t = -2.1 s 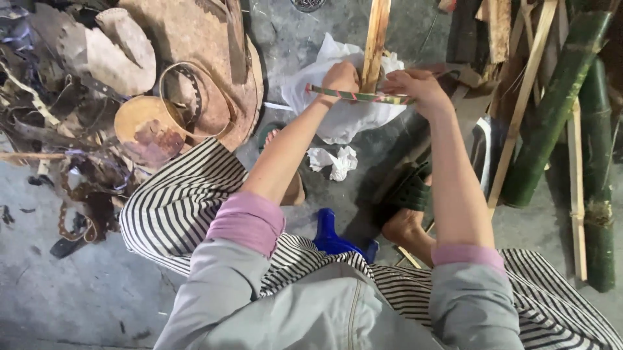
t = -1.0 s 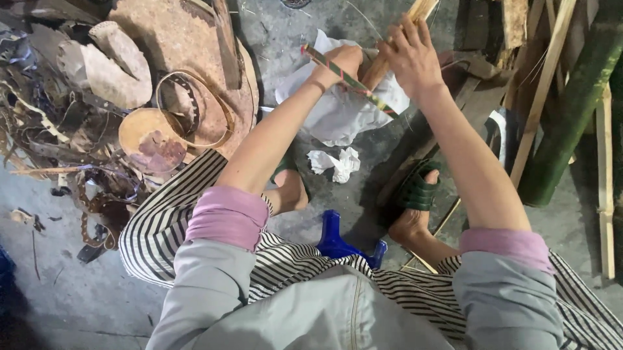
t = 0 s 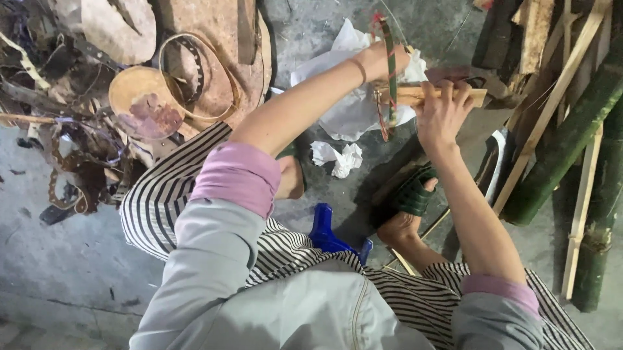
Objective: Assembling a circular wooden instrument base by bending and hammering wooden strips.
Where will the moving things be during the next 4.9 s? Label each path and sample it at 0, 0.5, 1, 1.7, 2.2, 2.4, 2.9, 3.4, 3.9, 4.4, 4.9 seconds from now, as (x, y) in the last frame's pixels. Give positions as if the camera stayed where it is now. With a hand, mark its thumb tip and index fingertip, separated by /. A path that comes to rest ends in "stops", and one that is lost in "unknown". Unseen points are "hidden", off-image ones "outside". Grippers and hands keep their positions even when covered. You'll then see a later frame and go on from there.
bamboo hoop wrapped with red string: (386, 76) (386, 79) (389, 82) (380, 72) (373, 74) (370, 75) (373, 70) (382, 73) (396, 71) (386, 69) (377, 66)
wooden-handled hammer: (414, 160) (414, 160) (414, 160) (414, 160) (414, 160) (414, 160) (414, 160) (414, 160) (414, 160) (423, 130) (448, 128)
left hand: (391, 67)/(388, 66) (396, 72)/(390, 72) (396, 72)/(393, 76) (367, 89)/(368, 83) (366, 98)/(367, 91) (368, 103)/(368, 92) (372, 99)/(368, 90) (377, 100)/(373, 89) (379, 95)/(373, 84) (373, 92)/(368, 84) (369, 92)/(362, 84)
right hand: (418, 102)/(425, 81) (379, 108)/(377, 113) (375, 94)/(377, 102) (378, 91)/(373, 96) (372, 90)/(371, 96) (371, 90)/(373, 97) (372, 90)/(375, 97) (386, 92)/(383, 92) (385, 91)/(389, 100) (416, 131)/(450, 126) (455, 115)/(467, 119)

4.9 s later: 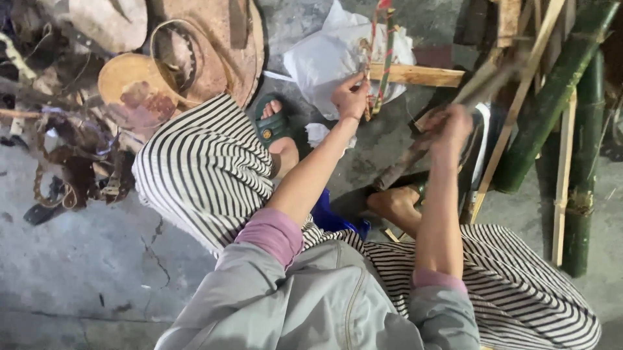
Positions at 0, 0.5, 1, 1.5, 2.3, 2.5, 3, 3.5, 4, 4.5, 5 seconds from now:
bamboo hoop wrapped with red string: (380, 58) (388, 55) (390, 54) (389, 67) (392, 68) (393, 65) (393, 68) (392, 72) (396, 66) (417, 26) (433, 26)
wooden-handled hammer: (453, 119) (463, 126) (426, 108) (427, 95) (420, 93) (422, 92) (426, 92) (422, 96) (466, 47) (451, 108) (413, 136)
left hand: (371, 84)/(364, 76) (369, 80)/(365, 73) (370, 78)/(367, 73) (371, 84)/(367, 80) (372, 84)/(370, 77) (373, 83)/(371, 79) (373, 85)/(371, 80) (374, 88)/(372, 81) (374, 84)/(372, 76) (380, 55)/(386, 44) (396, 32)/(402, 31)
right hand: (453, 107)/(462, 112) (442, 122)/(444, 123) (417, 120)/(433, 108) (418, 108)/(435, 102) (415, 109)/(431, 100) (418, 109)/(432, 89) (417, 107)/(433, 104) (416, 111)/(431, 93) (457, 65)/(466, 56) (436, 97)/(442, 101) (419, 111)/(419, 115)

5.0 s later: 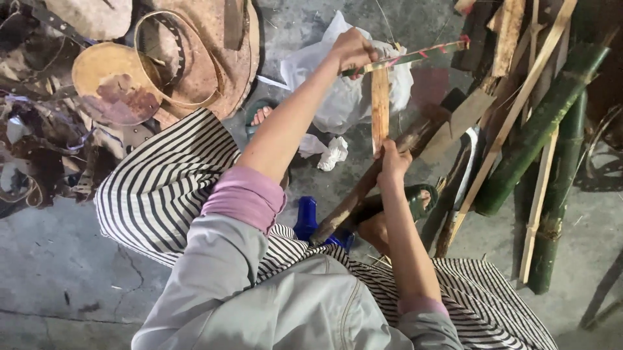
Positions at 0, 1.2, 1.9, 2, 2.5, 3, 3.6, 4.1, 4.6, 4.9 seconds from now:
bamboo hoop wrapped with red string: (406, 58) (401, 67) (392, 79) (392, 80) (394, 78) (394, 74) (390, 76) (395, 84) (399, 99) (398, 104)
wooden-handled hammer: (385, 165) (390, 148) (383, 143) (382, 142) (381, 139) (379, 137) (404, 146) (387, 160) stops
left hand: (370, 61)/(376, 60) (362, 60)/(371, 61) (355, 68)/(366, 67) (354, 66)/(366, 68) (357, 64)/(368, 65) (356, 63)/(365, 63) (356, 70)/(362, 66) (359, 75)/(371, 67) (359, 85)/(372, 68) (361, 86)/(377, 71)
right hand: (391, 140)/(391, 144) (376, 138)/(401, 125) (373, 131)/(387, 126) (372, 128)/(386, 123) (370, 128)/(387, 122) (369, 123)/(386, 112) (395, 137)/(415, 130) (384, 144)/(398, 138) (381, 137)/(392, 137) (381, 137)/(388, 137)

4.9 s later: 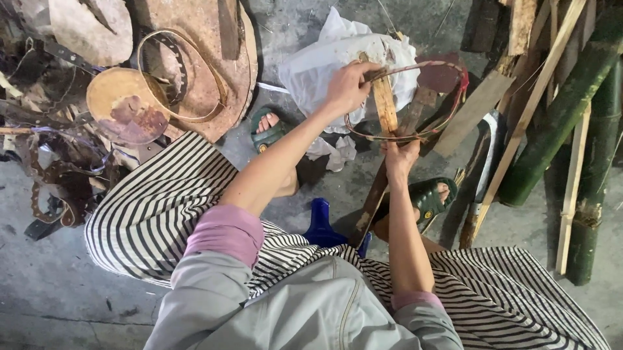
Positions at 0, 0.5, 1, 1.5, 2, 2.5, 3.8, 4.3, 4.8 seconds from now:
bamboo hoop wrapped with red string: (407, 100) (406, 100) (397, 101) (389, 94) (364, 64) (354, 62) (382, 107) (378, 69) (360, 44)
wooden-handled hammer: (395, 160) (394, 158) (396, 167) (395, 169) (397, 167) (401, 164) (406, 164) (412, 165) (432, 157)
left hand: (364, 85)/(380, 68) (364, 78)/(380, 64) (362, 86)/(374, 70) (369, 79)/(369, 73) (372, 71)/(376, 67) (362, 81)/(367, 73) (362, 69)/(365, 64) (363, 68)/(367, 59) (367, 71)/(374, 61)
right hand: (391, 136)/(400, 135) (389, 135)/(395, 136) (397, 136)/(410, 133) (396, 134)/(409, 132) (397, 134)/(408, 133) (397, 133)/(408, 133) (396, 132)/(411, 130) (403, 130)/(411, 132) (433, 126)/(450, 123)

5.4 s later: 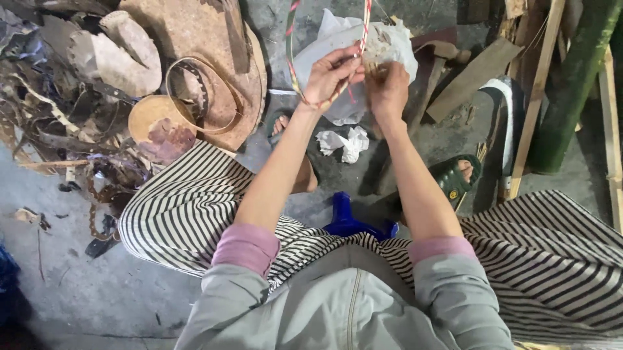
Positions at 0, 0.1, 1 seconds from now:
bamboo hoop wrapped with red string: (328, 47) (328, 44) (307, 37)
short pale wooden slat: (375, 92) (374, 96) (405, 92)
left hand: (355, 62)/(358, 47) (354, 62)/(356, 49) (343, 53)/(344, 35)
right hand: (370, 77)/(381, 67) (373, 79)/(381, 74) (402, 124)/(413, 123)

